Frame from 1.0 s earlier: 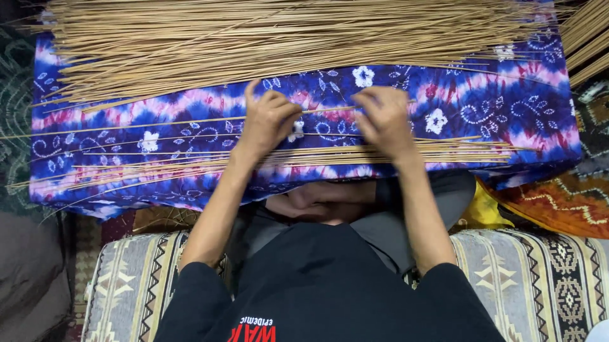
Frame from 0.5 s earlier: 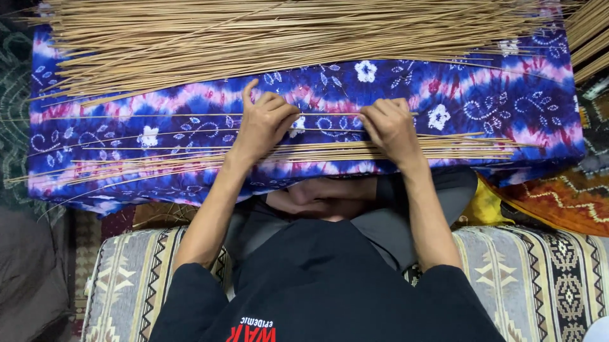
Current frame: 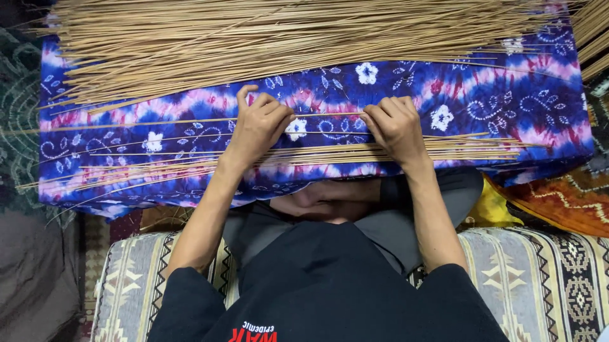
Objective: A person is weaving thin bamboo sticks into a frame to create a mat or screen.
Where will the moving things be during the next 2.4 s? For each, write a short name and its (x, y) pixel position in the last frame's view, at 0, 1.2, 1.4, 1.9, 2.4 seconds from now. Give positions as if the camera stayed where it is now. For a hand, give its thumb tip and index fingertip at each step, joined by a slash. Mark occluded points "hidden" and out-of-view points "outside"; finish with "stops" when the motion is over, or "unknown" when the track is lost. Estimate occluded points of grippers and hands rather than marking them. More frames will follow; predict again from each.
thin bamboo stick: (176, 122) (194, 133) (211, 129) (259, 124) (313, 121)
left hand: (294, 114)/(290, 116) (291, 121)/(287, 124) (277, 119)/(272, 122) (286, 121)/(281, 123) (291, 124)/(287, 125)
right hand: (362, 113)/(366, 114) (357, 118)/(368, 121) (367, 116)/(380, 119) (363, 115)/(374, 119) (362, 120)/(369, 124)

